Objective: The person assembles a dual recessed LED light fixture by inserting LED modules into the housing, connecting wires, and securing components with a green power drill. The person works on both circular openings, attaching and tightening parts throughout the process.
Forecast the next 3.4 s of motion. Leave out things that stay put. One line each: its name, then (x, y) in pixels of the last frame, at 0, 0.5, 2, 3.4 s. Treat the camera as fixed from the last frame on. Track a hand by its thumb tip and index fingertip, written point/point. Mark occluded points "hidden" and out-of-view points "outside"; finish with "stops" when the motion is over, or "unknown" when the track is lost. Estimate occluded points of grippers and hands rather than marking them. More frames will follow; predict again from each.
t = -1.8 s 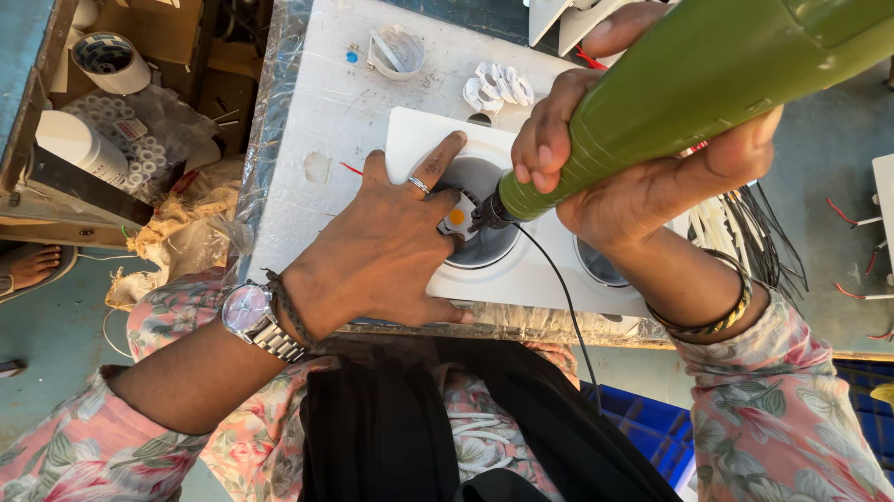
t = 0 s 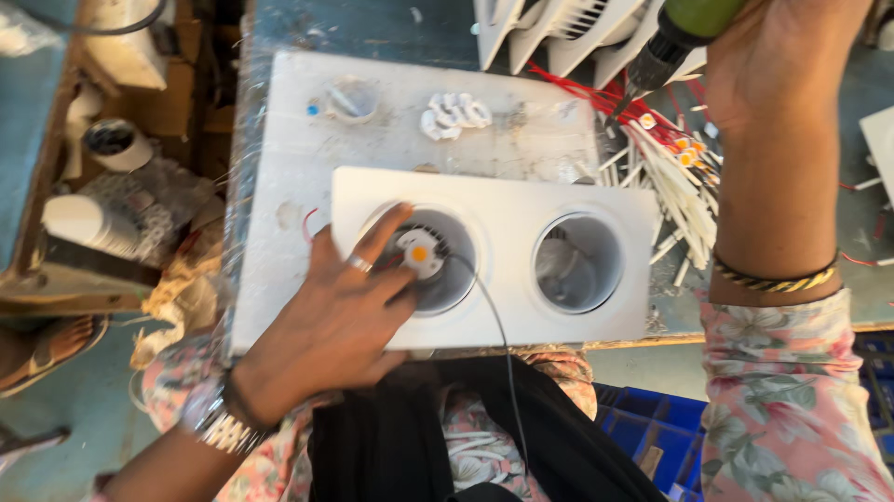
green power drill: (680, 31) hidden hidden (453, 110)
white dual light housing: (496, 259) (475, 330) (497, 277) (503, 263)
left hand: (391, 357)/(398, 303) (393, 379)/(394, 341) (419, 344)/(396, 298) (433, 336)/(400, 299)
right hand: outside (605, 143)/(600, 142) (403, 253)/(403, 235) (555, 38)/(398, 48)

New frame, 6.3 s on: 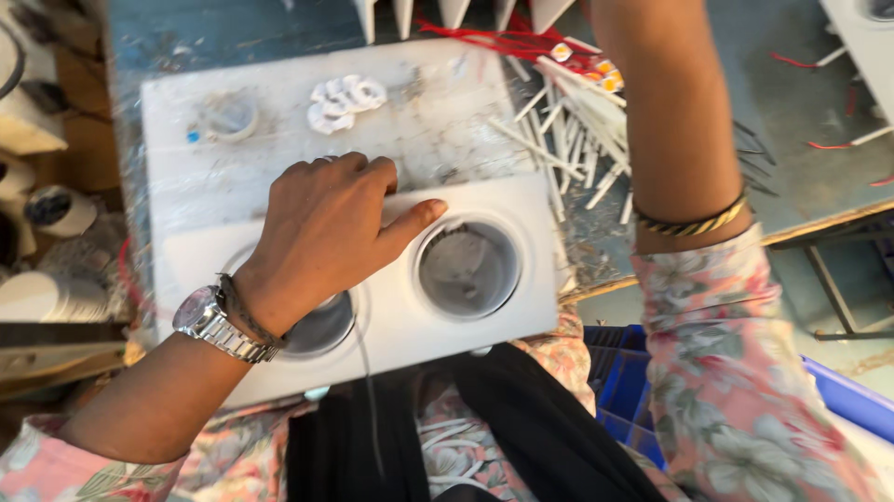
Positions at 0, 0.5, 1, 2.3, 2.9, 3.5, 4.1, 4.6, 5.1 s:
white dual light housing: (377, 286) (307, 272) (324, 268) (362, 328) stops
LED chip with red and black wires: hidden (547, 51) (558, 54) (346, 159) (287, 145) (131, 117) outside outside outside
white plastic LED holder ring: hidden hidden hidden (354, 77) (286, 132) (129, 109) outside outside outside
left hand: (437, 212)/(378, 202) (393, 193)/(329, 201) (402, 234)/(344, 227) (354, 166)/(343, 153) (279, 148)/(239, 152) (116, 121)/(123, 141) outside outside/(4, 160) outside/(13, 156)

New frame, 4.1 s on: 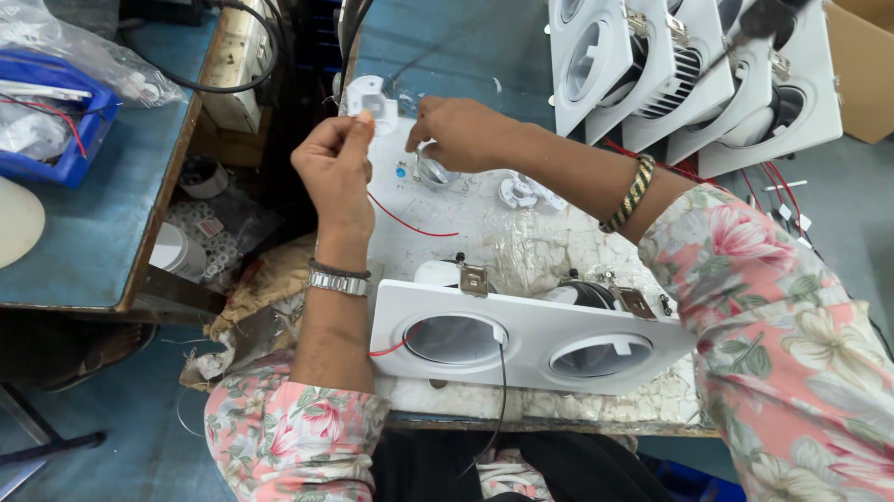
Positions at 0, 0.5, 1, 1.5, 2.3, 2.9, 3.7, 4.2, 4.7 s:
LED chip with red and black wires: (372, 106) (373, 109) (380, 116) (381, 113) (380, 118) (389, 127) (417, 164) (421, 159) (426, 154)
white plastic LED holder ring: (370, 102) (373, 105) (378, 109) (380, 109) (379, 113) (387, 124) (417, 168) (423, 167) (427, 163)
small paste applicator stick: (432, 170) (438, 159) hidden hidden (456, 162) (458, 130) (455, 124) (438, 144) (439, 150)
left hand: (364, 114)/(368, 134) (370, 117)/(374, 135) (374, 119)/(378, 135) (377, 120)/(381, 136) (377, 122)/(381, 137) (380, 137)/(392, 146) (403, 165)/(410, 180) (408, 160)/(413, 172) (408, 157)/(413, 166)
right hand: (433, 158)/(417, 149) (442, 161)/(433, 151) (438, 136)/(439, 134) (448, 137)/(448, 136) (468, 158)/(470, 152) (474, 122)/(478, 118) (470, 118)/(467, 116) (452, 142)/(449, 133) (463, 162)/(459, 155)

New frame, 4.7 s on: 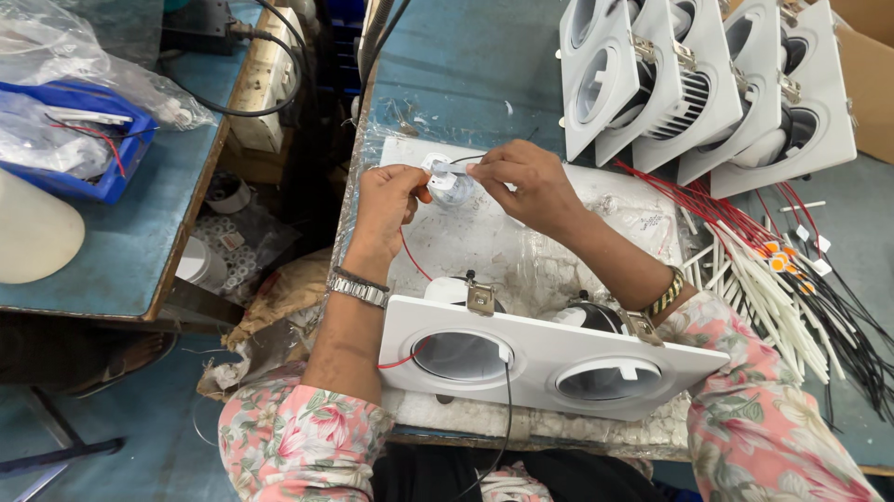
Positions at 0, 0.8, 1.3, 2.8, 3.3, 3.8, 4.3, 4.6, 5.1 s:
white dual light housing: (535, 363) (535, 363) (535, 363) (488, 323) (498, 285) stops
LED chip with red and black wires: (441, 172) (439, 174) hidden (491, 266) (526, 286) (528, 296) (534, 304) (526, 306) (523, 303)
white plastic LED holder ring: (443, 180) (441, 181) (413, 189) (492, 258) (525, 285) (528, 293) (534, 304) (523, 302) (524, 303)
small paste applicator stick: (454, 169) (459, 168) (472, 173) (457, 168) stops
left hand: (425, 174)/(429, 182) (429, 175)/(434, 186) (407, 167)/(413, 174) (475, 275)/(473, 275) (510, 295)/(512, 299) (517, 303)/(515, 300) (554, 367)/(494, 338) (562, 389)/(489, 341) (559, 390)/(528, 320)
right hand: (476, 180)/(473, 173) (479, 164)/(476, 156) (482, 170)/(480, 165) (510, 261)/(510, 246) (678, 374)/(653, 337) (554, 293)/(541, 284) (560, 305)/(538, 303) (546, 314)/(545, 311) (555, 322)/(557, 316)

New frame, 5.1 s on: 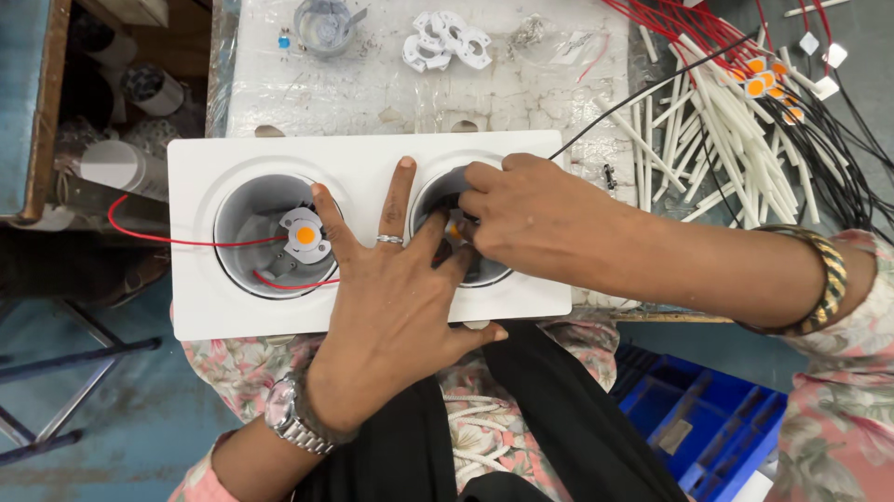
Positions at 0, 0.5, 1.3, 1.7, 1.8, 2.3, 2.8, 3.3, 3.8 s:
white plastic LED holder ring: (457, 229) (461, 234) (464, 231) (466, 230) (467, 229) (468, 224) (471, 226) stops
left hand: (502, 339)/(464, 251) (479, 329)/(458, 264) (443, 313)/(460, 254) (492, 330)/(470, 253) (497, 329)/(471, 251) (495, 328)/(474, 239) (473, 318)/(479, 242) (469, 322)/(477, 251) (489, 325)/(480, 247)
right hand: (503, 244)/(507, 234) (549, 230)/(496, 216) (656, 220)/(645, 209) (637, 220)/(624, 201) (632, 221)/(620, 203) (621, 222)/(610, 202) (623, 205)/(623, 195) (579, 156)/(580, 148) (566, 161)/(569, 155)

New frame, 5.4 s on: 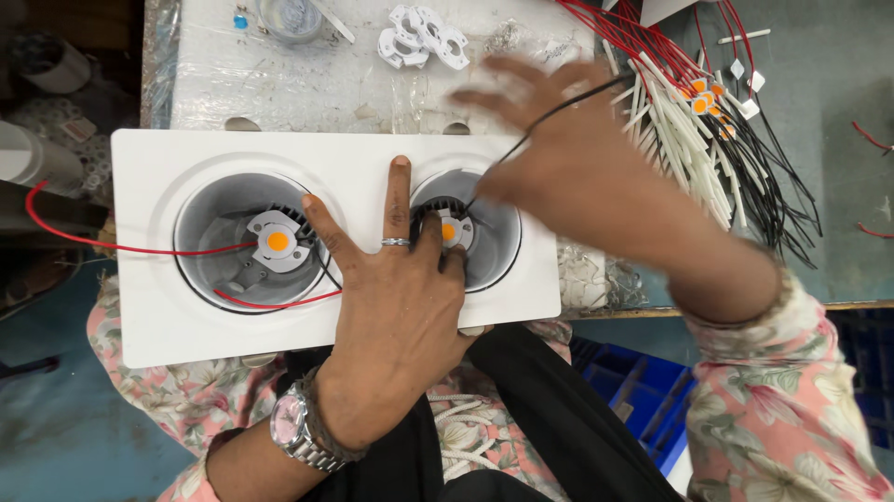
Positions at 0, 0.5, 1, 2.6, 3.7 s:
green power drill: hidden hidden hidden (703, 89) outside
left hand: (485, 317)/(441, 261) (467, 320)/(441, 270) (461, 315)/(438, 272) (470, 313)/(441, 259) (451, 321)/(465, 241)

